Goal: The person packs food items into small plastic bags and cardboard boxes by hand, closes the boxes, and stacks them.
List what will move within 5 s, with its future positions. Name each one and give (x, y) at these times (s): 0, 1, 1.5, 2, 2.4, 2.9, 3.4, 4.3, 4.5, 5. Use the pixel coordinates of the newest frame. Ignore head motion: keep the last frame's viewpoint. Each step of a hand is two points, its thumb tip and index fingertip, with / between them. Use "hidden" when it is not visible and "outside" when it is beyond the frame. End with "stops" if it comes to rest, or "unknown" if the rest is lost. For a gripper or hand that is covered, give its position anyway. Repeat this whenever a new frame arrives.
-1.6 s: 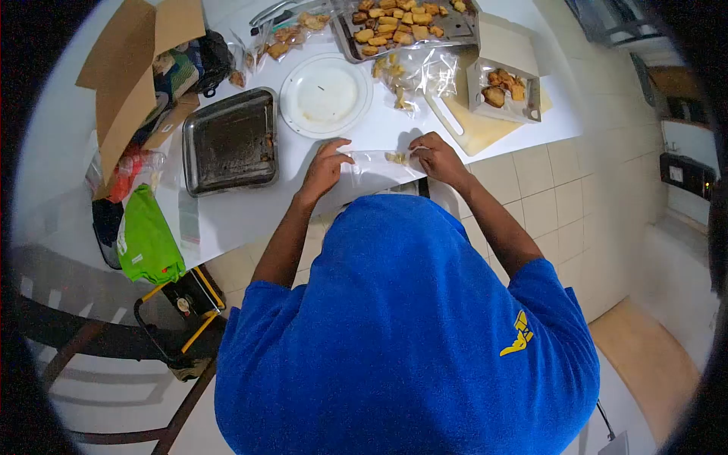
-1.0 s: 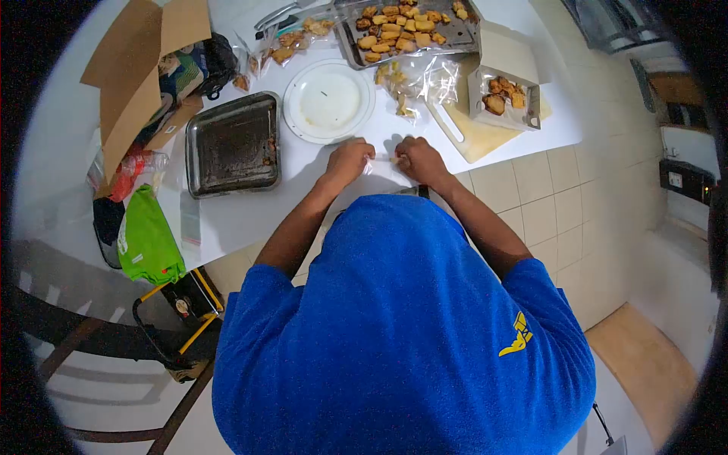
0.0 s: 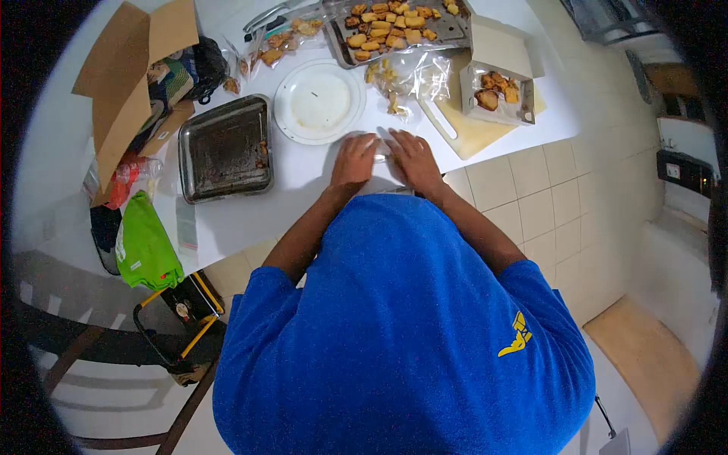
small clear bag with yellow food bits: (382, 157) (393, 154) (401, 152) (392, 142) (388, 143) (393, 156) (389, 142) (506, 123) (509, 101) (501, 103)
left hand: (375, 157)/(375, 137) (397, 165)/(392, 164) (406, 160)/(408, 157) (397, 143)/(401, 135) (400, 149)/(392, 139) (395, 160)/(382, 149) (366, 125)/(397, 128) (498, 121)/(494, 110) (484, 91)/(478, 86) (480, 118)/(473, 89)
right hand: (392, 162)/(390, 142) (412, 144)/(406, 129) (412, 143)/(419, 131) (398, 147)/(394, 130) (399, 142)/(389, 136) (400, 145)/(392, 143) (398, 162)/(392, 149) (516, 130)/(512, 121) (517, 104)/(516, 94) (504, 104)/(506, 95)

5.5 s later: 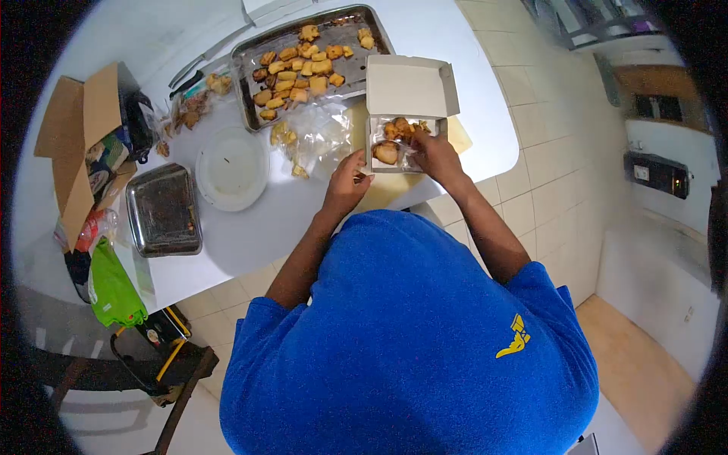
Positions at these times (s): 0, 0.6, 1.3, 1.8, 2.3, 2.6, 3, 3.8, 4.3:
small clear bag with brown food piece: (163, 144) (163, 144) (166, 159) (170, 171) (298, 192) (300, 190) (299, 186) (298, 180) (298, 178)
left hand: (370, 178)/(363, 151) (312, 171)/(301, 155) (154, 146)/(151, 151) (150, 185)/(150, 183) (274, 188)/(285, 184) (279, 188)/(287, 183) (271, 183)/(271, 174) (275, 184)/(269, 177) (272, 179)/(272, 170)
right hand: (416, 157)/(413, 142) (404, 159)/(402, 148) (256, 145)/(260, 142) (268, 173)/(268, 165) (288, 178)/(290, 175) (303, 179)/(300, 174) (296, 170)/(295, 164) (296, 156)/(296, 150) (297, 162)/(291, 160)

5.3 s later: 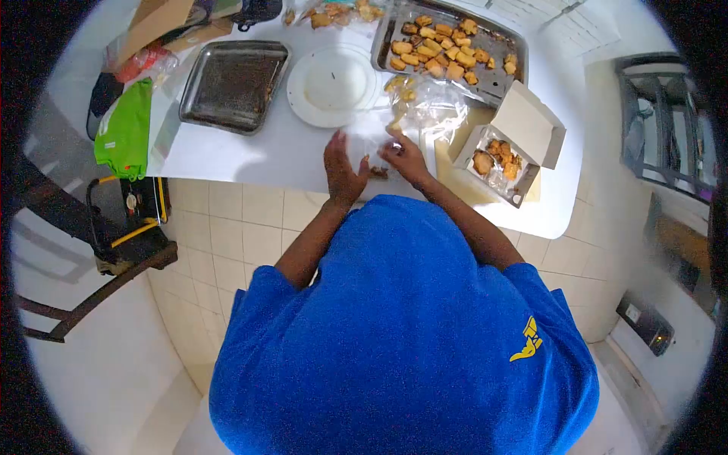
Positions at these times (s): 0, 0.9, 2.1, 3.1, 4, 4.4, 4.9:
small clear bag with brown food piece: (373, 157) (378, 152) (374, 162) (366, 173) (360, 166) (357, 151) (360, 156)
left hand: (371, 158)/(350, 132) (378, 170)/(372, 153) (369, 139)/(372, 135) (353, 153)/(347, 146) (342, 150)/(348, 145) (320, 154)/(329, 150) (341, 141)/(342, 137)
right hand: (381, 151)/(387, 132) (397, 143)/(397, 139) (399, 148)/(399, 140) (379, 177)/(395, 171) (386, 161)/(395, 153) (378, 171)/(381, 165) (390, 148)/(391, 143)

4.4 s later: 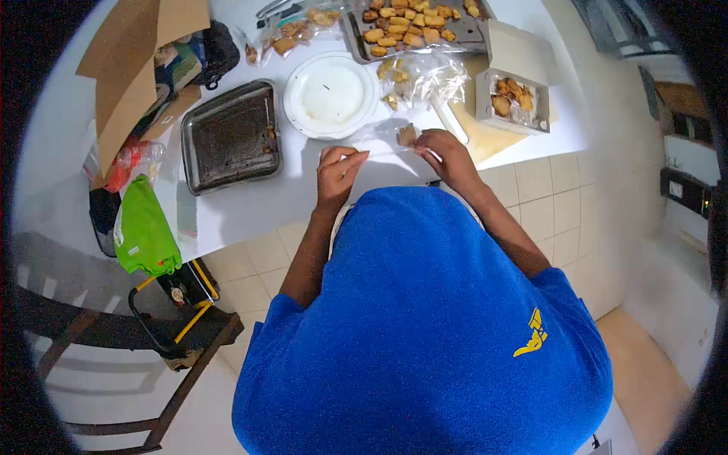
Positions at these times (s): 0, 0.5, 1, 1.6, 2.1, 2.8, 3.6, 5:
small clear bag with brown food piece: (392, 141) (391, 148) (391, 151) (390, 148) (397, 147) (409, 144) (411, 142) (415, 145)
left hand: (358, 160)/(365, 152) (366, 142)/(365, 138) (360, 151)/(356, 150) (359, 148)/(350, 151) (371, 166)/(376, 155) (395, 165)/(396, 154) (390, 145)/(393, 137) (410, 153)/(418, 146)
right hand: (421, 152)/(421, 145) (415, 128)/(414, 123) (412, 141)/(415, 120) (379, 175)/(377, 168) (399, 175)/(388, 167) (414, 167)/(416, 156) (415, 160)/(416, 149) (418, 152)/(418, 132)

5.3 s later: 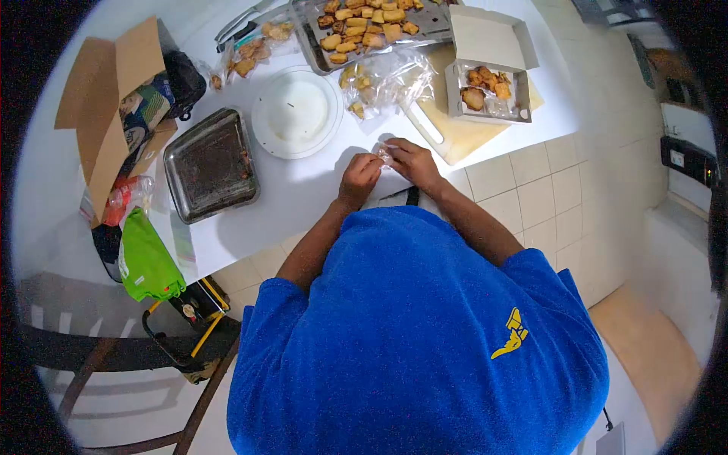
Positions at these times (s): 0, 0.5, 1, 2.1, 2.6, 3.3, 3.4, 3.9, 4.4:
small clear bag with brown food piece: (384, 156) (389, 154) (478, 157) (512, 110) (512, 111) hidden hidden hidden hidden
left hand: (377, 170)/(381, 161) (378, 170)/(385, 154) (479, 158)/(469, 151) (512, 106)/(501, 103) (508, 112)/(508, 104) (452, 81)/(467, 67) (452, 86)/(467, 73) (471, 117)/(477, 88) (470, 124)/(446, 85)
right hand: (389, 165)/(386, 149) (399, 162)/(389, 148) (487, 152)/(481, 154) (521, 68)/(515, 69) (520, 53)/(515, 49) (542, 92)/(535, 80) (541, 94)/(533, 80) (542, 119)/(542, 93) (521, 123)/(527, 103)

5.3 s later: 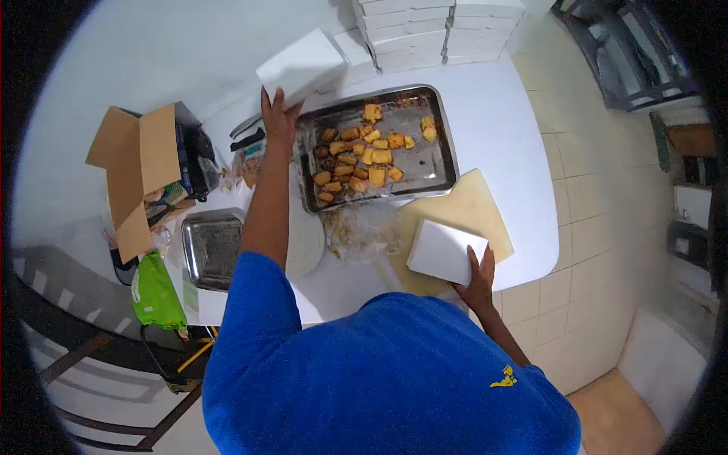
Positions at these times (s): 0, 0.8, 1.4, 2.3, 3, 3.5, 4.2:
white cardboard food box: (301, 68) (329, 52) stops
white cardboard food box: (447, 251) (443, 246) (433, 257) (443, 251) (439, 283) stops
bunch of clear bags with yellow food bits: (361, 232) (361, 232) (361, 232) (361, 232) (363, 228) (349, 280) (325, 260)
left hand: (280, 90)/(267, 85) (386, 227)/(386, 225) (415, 287)/(420, 270) (410, 287)/(416, 268) (339, 248)/(334, 242) (335, 298)/(313, 271) (290, 293)/(300, 287)
right hand: (448, 282)/(470, 248) (440, 277)/(439, 234) (431, 274)/(438, 230) (490, 211)/(489, 198) (423, 248)/(423, 230) (333, 298)/(306, 291) (334, 309)/(329, 290)

